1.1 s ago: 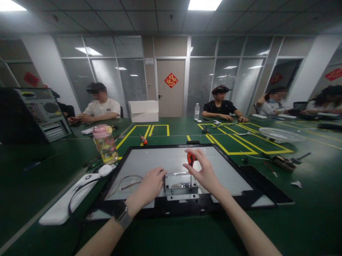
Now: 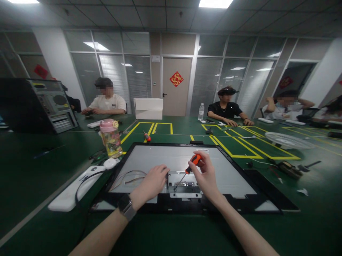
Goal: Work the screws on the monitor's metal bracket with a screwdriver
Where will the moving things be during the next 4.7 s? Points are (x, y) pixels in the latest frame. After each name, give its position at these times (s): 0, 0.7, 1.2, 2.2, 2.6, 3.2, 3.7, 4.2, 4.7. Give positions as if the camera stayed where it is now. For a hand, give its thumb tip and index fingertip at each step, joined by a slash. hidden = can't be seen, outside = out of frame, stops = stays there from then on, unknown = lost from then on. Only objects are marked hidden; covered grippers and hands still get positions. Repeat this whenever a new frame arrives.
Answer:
orange and black screwdriver: (188, 171) (185, 174) (186, 173) (185, 172) (184, 172) (178, 173) (198, 169) stops
right hand: (190, 162)/(193, 154) (187, 170)/(187, 160) (189, 165)/(187, 158) (190, 165)/(187, 154) (191, 162)/(187, 153) (187, 167)/(181, 159) (199, 157)/(200, 150) (199, 157)/(200, 151) (199, 159)/(197, 153)

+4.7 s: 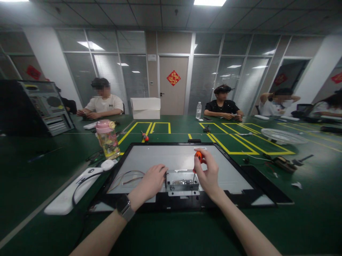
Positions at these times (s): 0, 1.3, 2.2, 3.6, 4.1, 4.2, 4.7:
orange and black screwdriver: (197, 165) (200, 171) (199, 169) stops
right hand: (196, 157)/(194, 151) (200, 151)/(202, 163) (201, 152)/(197, 162) (201, 150)/(196, 163) (201, 152)/(197, 161) (201, 151)/(197, 160) (199, 151)/(195, 164)

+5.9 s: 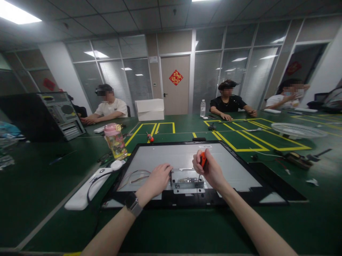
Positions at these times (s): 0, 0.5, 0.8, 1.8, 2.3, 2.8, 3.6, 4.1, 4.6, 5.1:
orange and black screwdriver: (201, 166) (201, 167) (200, 166) (202, 166) (200, 166) (200, 166) (206, 161) (211, 157) (219, 158) (219, 166)
right hand: (204, 149)/(200, 163) (203, 151)/(200, 159) (203, 150)/(198, 162) (208, 148)/(198, 159) (202, 151)/(196, 163) (202, 151)/(197, 169) (212, 146)/(205, 160) (214, 143)/(208, 139) (216, 159)/(205, 144) (212, 161)/(211, 162)

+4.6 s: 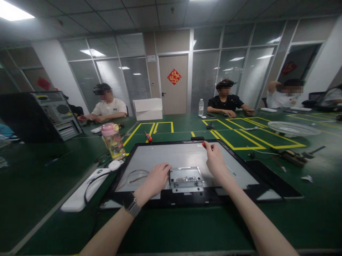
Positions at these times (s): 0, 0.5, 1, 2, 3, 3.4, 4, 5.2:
orange and black screwdriver: (217, 156) (217, 165) stops
silver metal monitor bracket: (186, 179) (186, 179) (186, 179) (183, 171) (187, 180) stops
left hand: (166, 174)/(172, 168) (166, 175)/(172, 168) (171, 173)/(175, 169) (173, 176)/(175, 162) (172, 187)/(176, 169) (171, 185)/(177, 171) (171, 185)/(176, 172) (172, 186)/(177, 174)
right hand: (214, 158)/(203, 143) (211, 160)/(209, 160) (195, 170)/(191, 159) (196, 175)/(190, 161) (202, 186)/(193, 167) stops

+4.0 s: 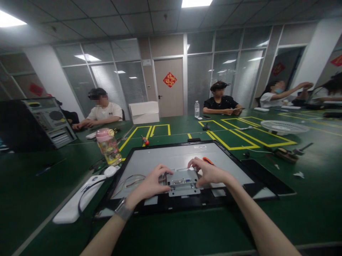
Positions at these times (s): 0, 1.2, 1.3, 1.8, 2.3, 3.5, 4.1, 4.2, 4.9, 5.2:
left hand: (169, 190)/(173, 176) (169, 190)/(174, 178) (170, 190)/(174, 178) (170, 190)/(174, 194) (172, 190)/(176, 194) (173, 187)/(176, 190) (173, 188)/(174, 193) (173, 189)/(174, 194) (176, 185)/(180, 189) (190, 187)/(193, 190)

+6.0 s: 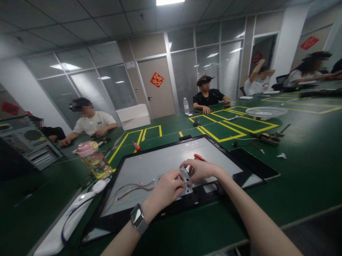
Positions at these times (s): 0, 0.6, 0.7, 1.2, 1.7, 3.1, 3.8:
orange and black screwdriver: (204, 160) (204, 160) (204, 160) (204, 160) (204, 160) (204, 160) (190, 158)
left hand: (182, 186)/(184, 190) (181, 187)/(183, 192) (182, 187)/(183, 192) (181, 187)/(183, 193) (180, 187)/(183, 192) (182, 182)/(185, 188) (174, 169)/(177, 167)
right hand: (189, 184)/(180, 169) (207, 151)/(210, 150) (219, 146)/(225, 146) (250, 153)/(254, 152) (267, 165)/(258, 155) (258, 156)/(254, 155) (190, 158)/(189, 160)

